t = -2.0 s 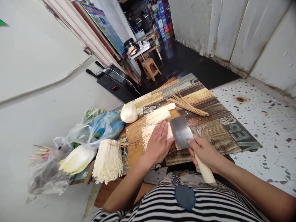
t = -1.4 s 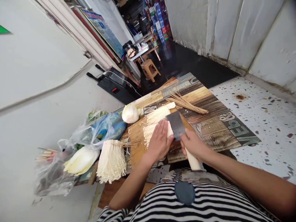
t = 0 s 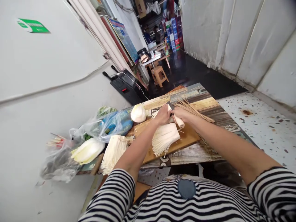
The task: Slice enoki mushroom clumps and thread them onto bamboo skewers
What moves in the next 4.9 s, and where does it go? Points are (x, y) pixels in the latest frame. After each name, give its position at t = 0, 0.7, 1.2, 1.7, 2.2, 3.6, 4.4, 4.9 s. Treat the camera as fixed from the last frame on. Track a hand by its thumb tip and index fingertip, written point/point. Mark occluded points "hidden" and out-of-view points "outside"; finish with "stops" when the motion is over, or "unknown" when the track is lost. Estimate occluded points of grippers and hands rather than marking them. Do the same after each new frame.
steel cleaver with pale wooden handle: (174, 115) (210, 134) (195, 140) (193, 139) stops
left hand: (171, 109)/(169, 105) (184, 133)/(182, 133) (157, 135)/(151, 123) (183, 135)/(176, 123) (183, 136)/(177, 122) unknown
right hand: (168, 109)/(169, 113) (210, 135)/(213, 139) (195, 140)/(199, 143) (193, 139)/(196, 142) (193, 140)/(195, 143) (193, 141)/(197, 146) stops

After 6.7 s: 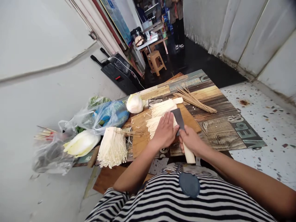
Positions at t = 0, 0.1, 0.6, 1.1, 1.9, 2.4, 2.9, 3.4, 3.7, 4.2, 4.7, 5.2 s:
steel cleaver with pale wooden handle: (181, 128) (182, 130) (163, 100) (170, 98) (198, 130) (193, 129) (193, 129) (193, 130) (192, 129) (189, 126) (188, 129) (180, 121)
slice of enoki mushrooms: (162, 125) (163, 125) (143, 100) (160, 102) (164, 107) stops
left hand: (178, 125)/(173, 114) (178, 125)/(174, 114) (160, 96)/(153, 81) (170, 96)/(168, 94) (176, 141)/(169, 112) (172, 135)/(170, 115) (171, 135)/(169, 114) stops
right hand: (177, 131)/(180, 131) (177, 132)/(180, 132) (159, 107)/(160, 105) (165, 97)/(165, 101) (197, 129)/(202, 132) (192, 130)/(196, 131) (192, 128)/(195, 131) (192, 129)/(196, 132) (191, 129)/(195, 131) (189, 128)/(193, 129) (185, 127)/(189, 128) (182, 126)/(185, 126)

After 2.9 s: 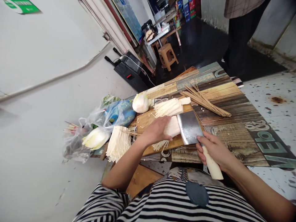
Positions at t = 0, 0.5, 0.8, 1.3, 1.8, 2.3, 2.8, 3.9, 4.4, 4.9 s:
steel cleaver with pale wooden handle: (195, 137) (195, 137) (194, 137) (191, 133) (189, 136) (182, 127) (179, 128) (174, 139) (161, 96) (204, 115)
slice of enoki mushrooms: (167, 127) (166, 127) (166, 128) (166, 128) (167, 129) (166, 126) (167, 129) (163, 127) (147, 90) (168, 106)
left hand: (172, 140)/(171, 117) (171, 139)/(170, 117) (171, 139)/(171, 118) (172, 139)/(171, 119) (171, 138)/(171, 119) (172, 137)/(169, 118) (170, 145)/(166, 120) (175, 140)/(167, 114) (159, 92)/(155, 79) (175, 104)/(171, 94)
right hand: (194, 136)/(198, 139) (193, 137)/(198, 140) (192, 137)/(198, 140) (190, 135)/(195, 137) (186, 134)/(191, 135) (183, 132)/(186, 132) (178, 130)/(182, 130) (170, 142)/(177, 140) (158, 99)/(161, 97) (202, 116)/(209, 118)

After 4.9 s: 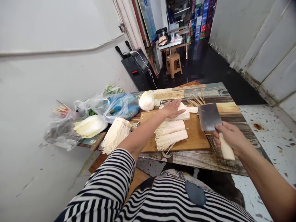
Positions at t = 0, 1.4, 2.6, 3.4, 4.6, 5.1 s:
steel cleaver with pale wooden handle: (213, 125) (200, 142) (199, 140) (192, 136) (182, 138) (179, 106)
slice of enoki mushrooms: (171, 128) (172, 129) (172, 129) (172, 129) (170, 128) (166, 94)
left hand: (185, 110)/(181, 99) (182, 139)/(181, 123) (182, 139)/(181, 123) (181, 138)/(181, 123) (180, 136)/(180, 126) (174, 106)/(171, 84)
right hand: (211, 125)/(217, 128) (201, 142)/(204, 146) (199, 140)/(203, 143) (191, 139)/(195, 141) (179, 143)/(181, 143) (176, 111)/(177, 112)

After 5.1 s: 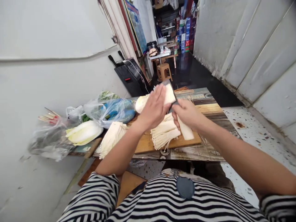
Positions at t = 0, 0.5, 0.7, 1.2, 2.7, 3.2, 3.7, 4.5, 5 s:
steel cleaver with pale wooden handle: (175, 104) (179, 110) (203, 114) (192, 134) (191, 135) (190, 135) (192, 136) (191, 138) (187, 134)
slice of enoki mushrooms: (164, 95) (166, 109) (167, 110) stops
left hand: (171, 103)/(167, 87) (173, 106)/(171, 104) (174, 108)/(170, 100) (178, 139)/(173, 120) (175, 134)/(173, 122) stops
right hand: (172, 108)/(174, 108) (178, 107)/(178, 109) (202, 115)/(205, 115) (192, 134)/(195, 137) (190, 135)/(194, 137) (190, 136)/(194, 137) (192, 136)/(194, 138) (190, 138)/(193, 140) (188, 137)/(190, 138)

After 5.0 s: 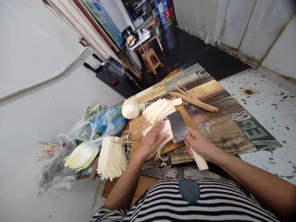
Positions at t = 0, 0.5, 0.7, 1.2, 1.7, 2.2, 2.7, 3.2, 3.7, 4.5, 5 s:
steel cleaver with pale wooden handle: (183, 134) (182, 137) (180, 138) (178, 141) (178, 146) (168, 139) (140, 110) (171, 103) (191, 138) (185, 140) (185, 139)
slice of enoki mushrooms: (158, 129) (159, 133) (159, 133) (156, 132) (157, 135) (153, 130) (120, 100) (153, 106) (153, 109) stops
left hand: (169, 136)/(165, 122) (168, 142)/(167, 125) (167, 141)/(166, 124) (167, 141)/(167, 126) (170, 140)/(167, 126) (165, 135)/(163, 124) (131, 104)/(126, 87) (161, 105)/(160, 102) (170, 140)/(164, 123) (167, 135)/(165, 124) (166, 135)/(165, 125)
right hand: (184, 137)/(186, 138) (181, 139)/(185, 140) (179, 140)/(183, 141) (176, 145)/(181, 145) (175, 147)/(180, 148) (167, 144)/(170, 144) (141, 113)/(138, 113) (170, 102)/(171, 104) (189, 140)/(194, 142) (184, 141)/(187, 142) (184, 140)/(187, 142)

